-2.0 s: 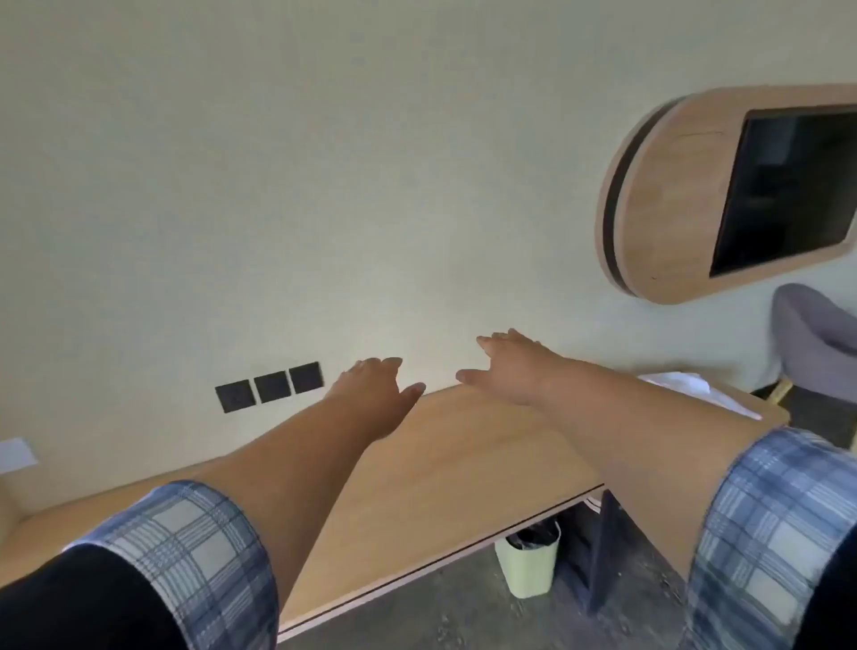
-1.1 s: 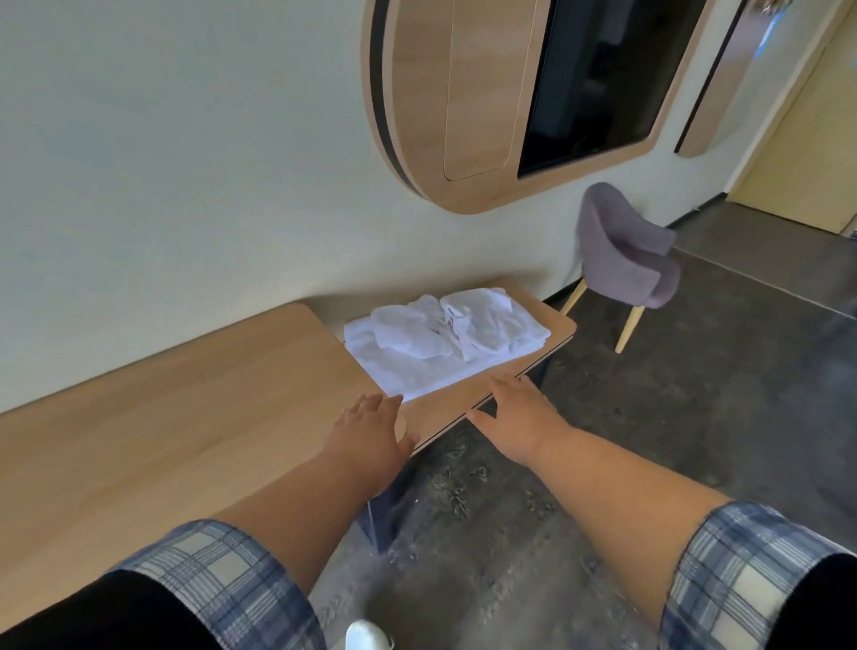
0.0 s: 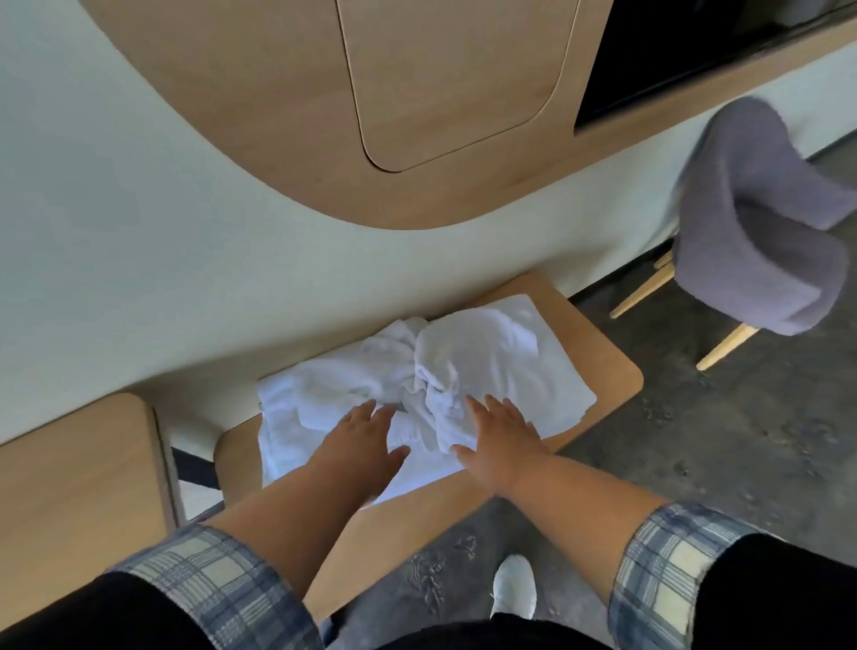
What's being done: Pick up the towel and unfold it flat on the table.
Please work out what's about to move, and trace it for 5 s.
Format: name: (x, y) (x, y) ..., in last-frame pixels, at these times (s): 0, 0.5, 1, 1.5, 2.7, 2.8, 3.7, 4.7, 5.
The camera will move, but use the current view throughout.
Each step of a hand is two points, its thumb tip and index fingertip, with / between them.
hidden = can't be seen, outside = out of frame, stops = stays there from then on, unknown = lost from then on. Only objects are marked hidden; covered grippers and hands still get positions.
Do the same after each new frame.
white towel with embossed grid and U Hotel lettering: (462, 369) (462, 369) (475, 371) (476, 356) hidden hidden hidden outside outside
left hand: (405, 441)/(391, 396) (448, 365)/(437, 333) (453, 389)/(470, 367) (454, 344)/(463, 329) unknown
right hand: (450, 440)/(468, 390) (462, 396)/(495, 354) (455, 407)/(477, 367) (466, 360)/(468, 316) unknown

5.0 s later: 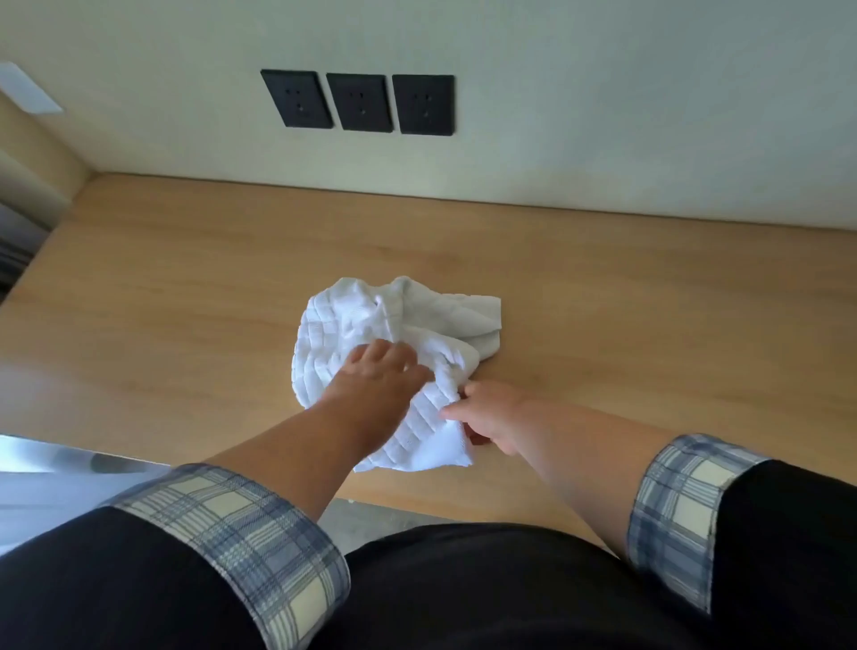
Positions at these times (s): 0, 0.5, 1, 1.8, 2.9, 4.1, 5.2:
white towel with embossed grid and U Hotel lettering: (398, 359) (425, 351) (477, 354) (514, 367) (584, 373) (600, 371) (492, 322)
left hand: (402, 394)/(437, 364) (469, 364)/(470, 351) (534, 327)/(525, 358) (527, 377)/(528, 356) (599, 265)/(616, 264) (511, 289)/(508, 264) (394, 240)/(407, 255)
right hand: (439, 412)/(448, 405) (516, 323)/(486, 362) (544, 305)/(519, 325) (617, 394)/(598, 403) (666, 458)/(661, 455) (628, 399)/(635, 402) (402, 279)/(405, 281)

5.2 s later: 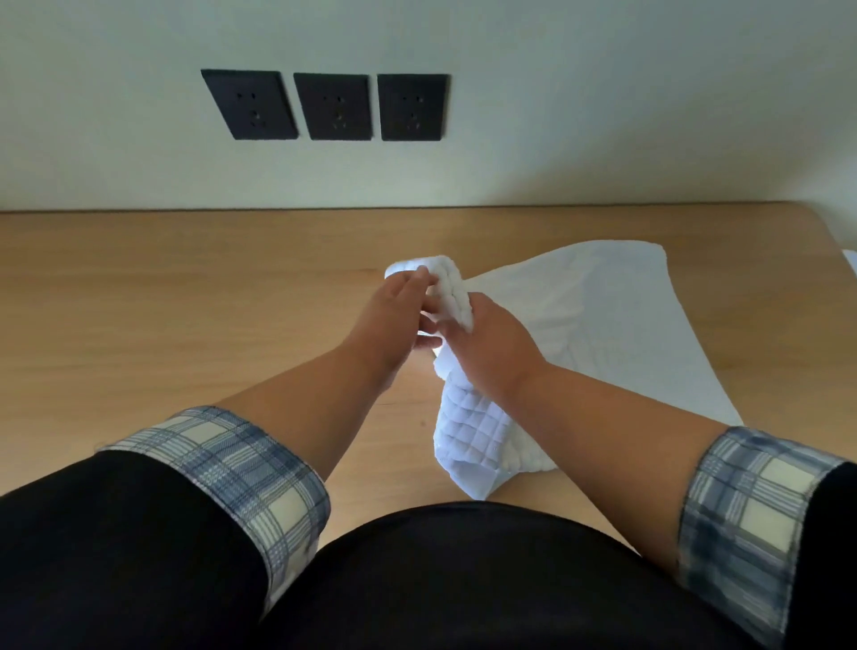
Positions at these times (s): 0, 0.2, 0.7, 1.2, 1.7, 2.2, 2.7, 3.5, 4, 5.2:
white towel with embossed grid and U Hotel lettering: (556, 348) (551, 353) (537, 349) (526, 346) (532, 341) (493, 344) (487, 350) (480, 341) (466, 356) (416, 363)
left hand: (427, 273)/(438, 285) (430, 314)/(407, 338) (354, 284)/(363, 284) (413, 344)/(424, 354) (438, 321)/(436, 328) (324, 314)/(336, 323) (363, 370)/(372, 377) (339, 354)/(337, 342) (292, 391)/(300, 416) (247, 320)/(258, 330)
right hand: (440, 314)/(441, 315) (467, 292)/(470, 291) (439, 391)/(451, 349) (491, 342)/(487, 351) (491, 350)/(486, 359) (487, 360)/(484, 350) (397, 447)/(396, 375) (452, 389)/(434, 370) (409, 458)/(409, 401) (272, 430)/(280, 384)

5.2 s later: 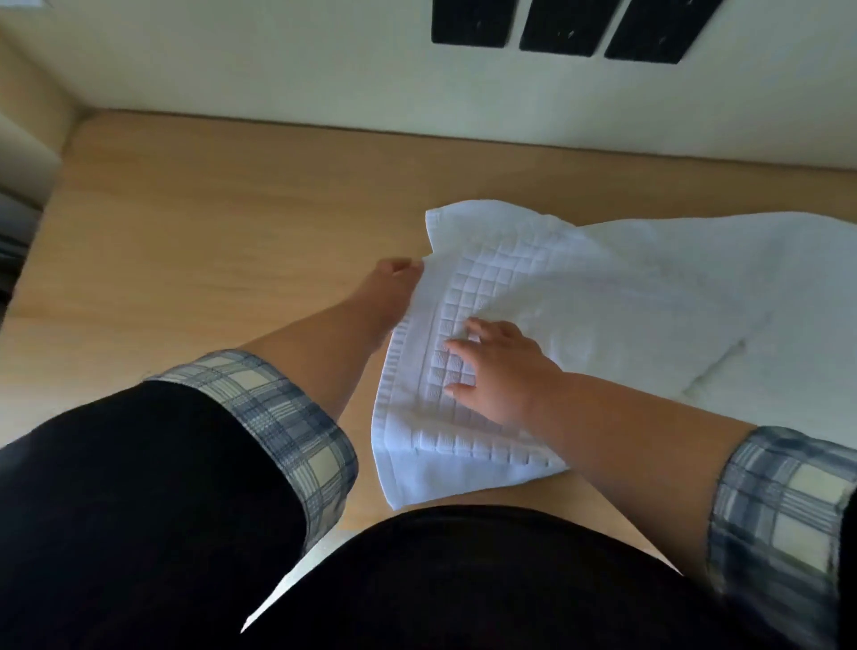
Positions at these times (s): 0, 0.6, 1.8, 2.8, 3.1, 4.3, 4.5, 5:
white towel with embossed grid and U Hotel lettering: (616, 335) (593, 318) (638, 340) (679, 372) (693, 382) (687, 338) (700, 345) (704, 341)
left hand: (423, 261)/(420, 273) (368, 222)/(384, 189) (552, 461)/(559, 418) (598, 489)/(641, 450) (633, 526)/(631, 508) (831, 256)/(830, 231) (823, 223)/(805, 201) (830, 232)/(831, 195)
right hand: (445, 384)/(445, 335) (399, 390)/(397, 323) (678, 493)/(666, 439) (849, 512)/(805, 469) outside/(827, 525) (798, 386)/(814, 352) (795, 385)/(812, 350) (805, 385)/(815, 351)

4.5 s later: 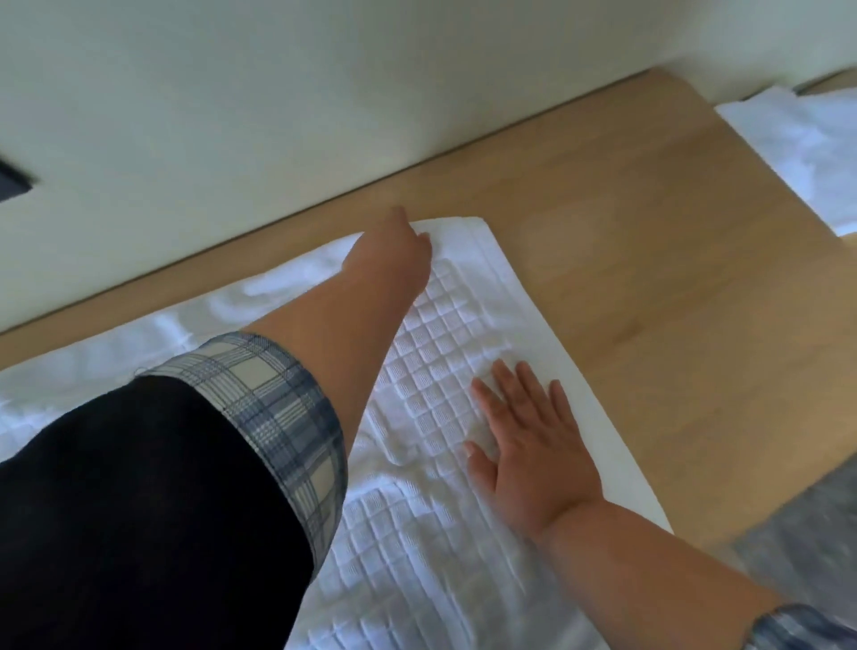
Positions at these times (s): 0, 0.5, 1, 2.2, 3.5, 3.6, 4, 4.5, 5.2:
white towel with embossed grid and U Hotel lettering: (355, 449) (353, 445) (359, 449) (254, 517) (201, 546) (201, 539) (193, 535) (242, 492) (237, 478)
left hand: (417, 235)/(400, 214) (427, 242)/(408, 203) (404, 242)/(419, 229) (381, 627)/(343, 552) (23, 517)/outside outside outside (160, 413)/(133, 361) (384, 363)/(348, 311)
right hand: (470, 440)/(478, 380) (473, 439)/(479, 381) (474, 438)/(479, 378) (439, 470)/(425, 416) (73, 583)/(100, 498) (67, 589)/(96, 501) (63, 565)/(95, 478) (195, 381)/(214, 320) (378, 279)/(398, 224)

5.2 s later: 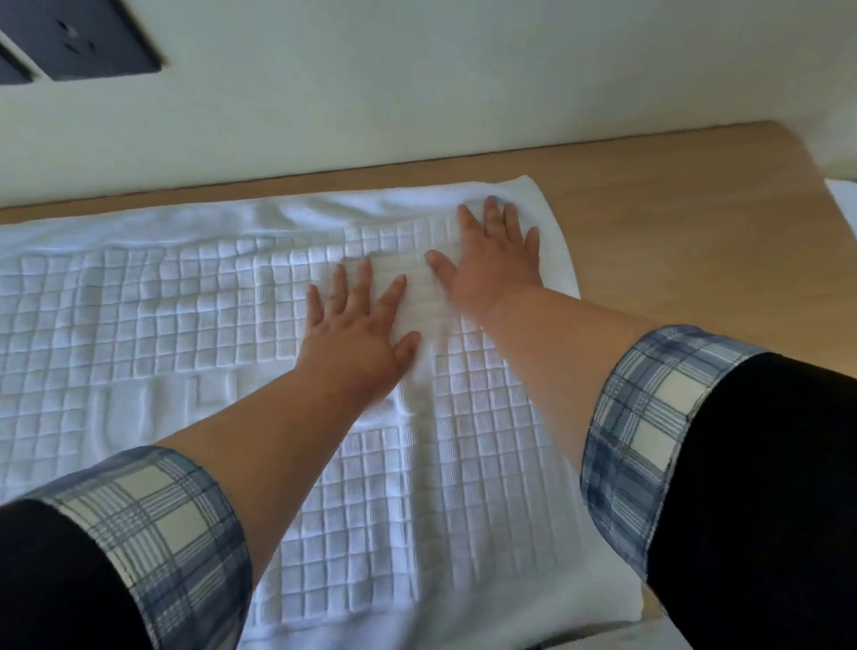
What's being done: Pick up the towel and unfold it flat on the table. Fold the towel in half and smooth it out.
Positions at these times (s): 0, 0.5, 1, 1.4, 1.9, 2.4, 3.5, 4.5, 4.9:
white towel with embossed grid and U Hotel lettering: (254, 395) (272, 414) (266, 431) (252, 438) (253, 450) (300, 421) (306, 469) outside (59, 496)
left hand: (419, 331)/(398, 273) (500, 504)/(485, 424) (506, 597)/(498, 503) outside/(512, 601) outside/(549, 596) (652, 486)/(598, 437) (486, 603)/(477, 496) outside outside
right hand: (435, 251)/(468, 205) (482, 319)/(487, 276) (532, 489)/(536, 430) (551, 560)/(591, 497) (607, 518)/(621, 468) (590, 297)/(574, 274) (485, 275)/(469, 185) outside outside

